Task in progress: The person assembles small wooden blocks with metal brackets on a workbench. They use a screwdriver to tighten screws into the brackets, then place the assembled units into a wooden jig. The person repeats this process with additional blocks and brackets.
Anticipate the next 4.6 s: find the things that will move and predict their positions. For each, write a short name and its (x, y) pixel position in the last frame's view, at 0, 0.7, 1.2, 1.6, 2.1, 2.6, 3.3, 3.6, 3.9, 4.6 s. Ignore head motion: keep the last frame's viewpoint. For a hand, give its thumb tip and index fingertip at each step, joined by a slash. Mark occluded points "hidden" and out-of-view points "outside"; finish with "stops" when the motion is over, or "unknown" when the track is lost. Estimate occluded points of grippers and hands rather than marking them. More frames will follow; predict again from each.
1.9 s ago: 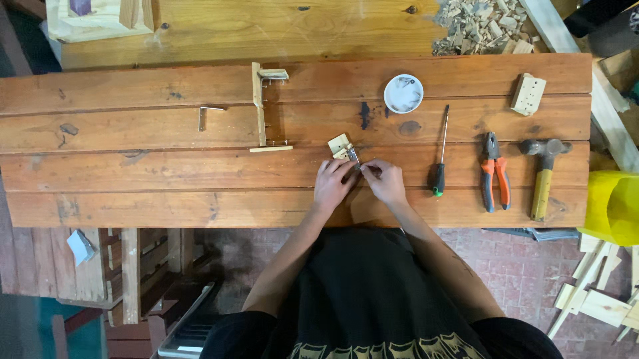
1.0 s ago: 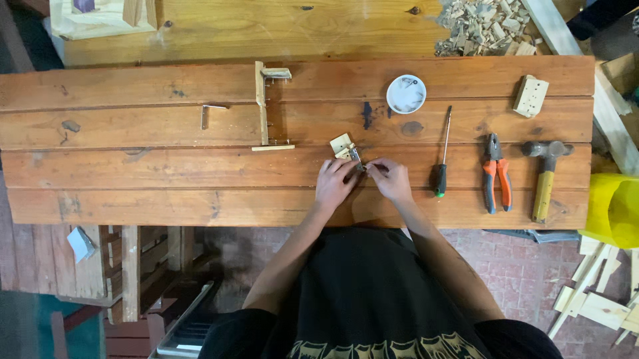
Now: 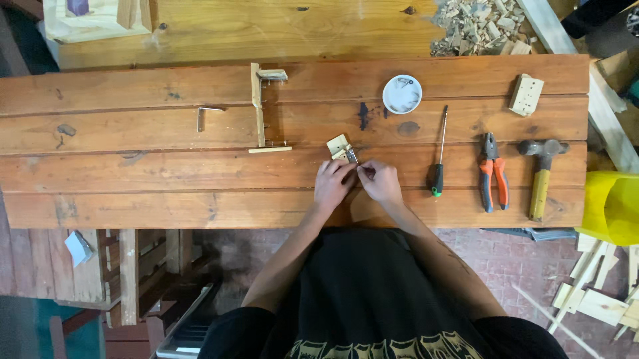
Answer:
screwdriver with black and green handle: (439, 165) (442, 165) (411, 165) (387, 157) (382, 158) (367, 161) hidden hidden hidden hidden
left hand: (356, 173)/(356, 165) (353, 161)/(352, 158) stops
right hand: (360, 169)/(362, 167) (435, 182)/(450, 180) (401, 163)/(415, 153) (377, 153)/(388, 150) (373, 155)/(385, 151) (366, 166)/(380, 156) (349, 154)/(384, 165) (381, 168)/(367, 164) (344, 160)/(371, 164) (372, 158)/(362, 164)

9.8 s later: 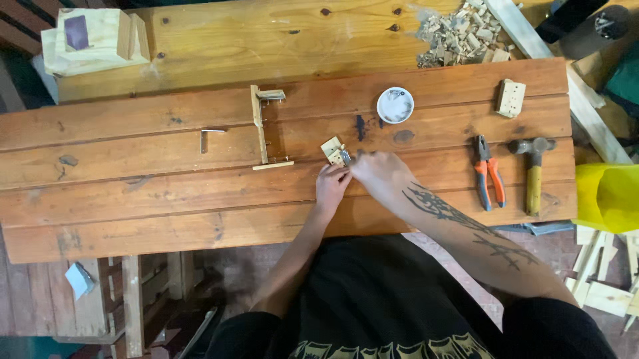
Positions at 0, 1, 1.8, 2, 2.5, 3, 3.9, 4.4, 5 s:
screwdriver with black and green handle: hidden (403, 163) (405, 167) (405, 168) (405, 168) (405, 168) (391, 157) (408, 153) (377, 150)
small dark screw: (380, 124) (380, 124) (370, 135) (358, 151) (350, 154) stops
left hand: (351, 172)/(350, 171) (360, 168)/(355, 168) (354, 173)/(351, 167) (353, 171)/(351, 167) (353, 171)/(351, 168) (350, 166)/(347, 169) (349, 158)/(348, 155) stops
right hand: (368, 170)/(364, 173) (406, 175)/(416, 168) (375, 134)/(377, 131) (360, 151)/(355, 148) (352, 156)/(360, 142) (348, 155)/(362, 145) (391, 163)/(412, 156) (402, 157)/(418, 148) (363, 150)/(373, 141)

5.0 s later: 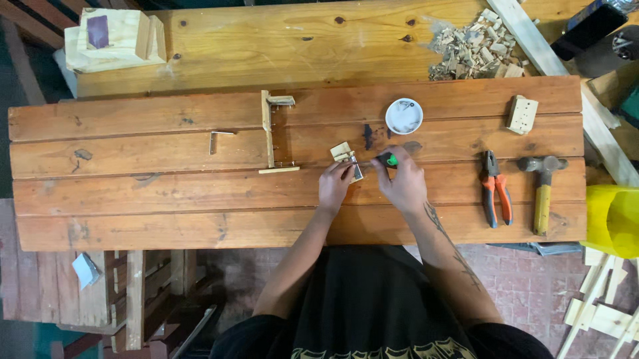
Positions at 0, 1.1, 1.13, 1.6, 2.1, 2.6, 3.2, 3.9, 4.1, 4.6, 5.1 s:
screwdriver with black and green handle: (383, 160) (380, 154) (378, 154) (364, 165) hidden hidden hidden hidden hidden hidden hidden
right hand: (369, 160)/(380, 151) (366, 153)/(402, 155) (363, 154)/(397, 155) (370, 168)/(378, 169) (346, 159)/(372, 162) (379, 163)/(378, 169) (372, 157)/(373, 164) (370, 152)/(371, 163) (371, 152)/(373, 168) (368, 166)/(367, 169) (356, 155)/(363, 165)

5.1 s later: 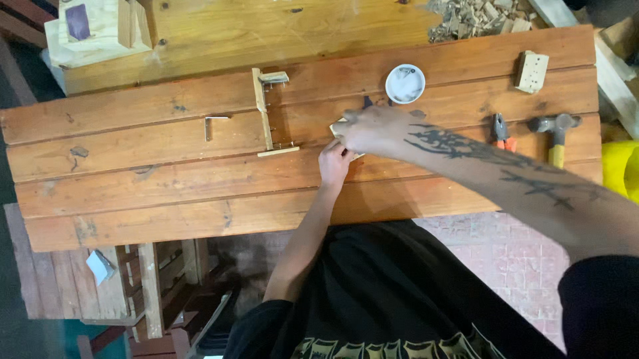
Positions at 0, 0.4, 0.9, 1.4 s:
right hand: (354, 128)/(362, 138) (354, 153)/(360, 148) (376, 127)/(360, 132) (368, 115)/(366, 136)

